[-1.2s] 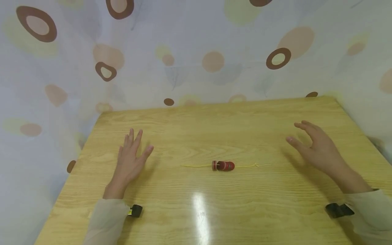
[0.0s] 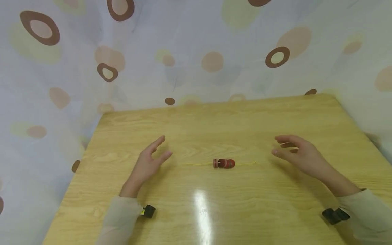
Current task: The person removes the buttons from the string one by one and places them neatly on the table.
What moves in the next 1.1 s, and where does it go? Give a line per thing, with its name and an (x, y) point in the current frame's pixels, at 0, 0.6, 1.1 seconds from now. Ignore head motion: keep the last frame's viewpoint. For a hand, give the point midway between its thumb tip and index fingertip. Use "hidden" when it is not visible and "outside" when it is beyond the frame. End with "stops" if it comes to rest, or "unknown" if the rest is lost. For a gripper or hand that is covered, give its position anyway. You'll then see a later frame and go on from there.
left hand: (174, 143) (193, 148) (204, 154)
right hand: (276, 143) (264, 148) (255, 152)

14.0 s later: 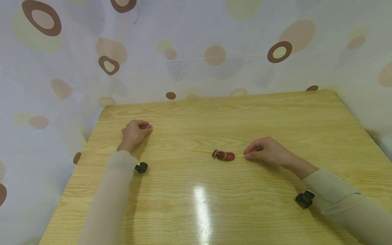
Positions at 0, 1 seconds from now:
left hand: (157, 127) (177, 126)

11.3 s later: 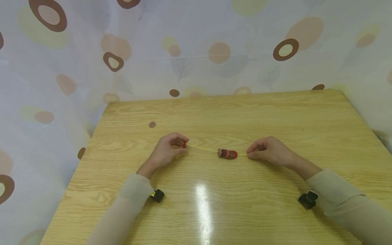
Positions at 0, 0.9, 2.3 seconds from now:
red button: (184, 144) (180, 141) (161, 122)
left hand: (193, 145) (189, 141) (170, 122)

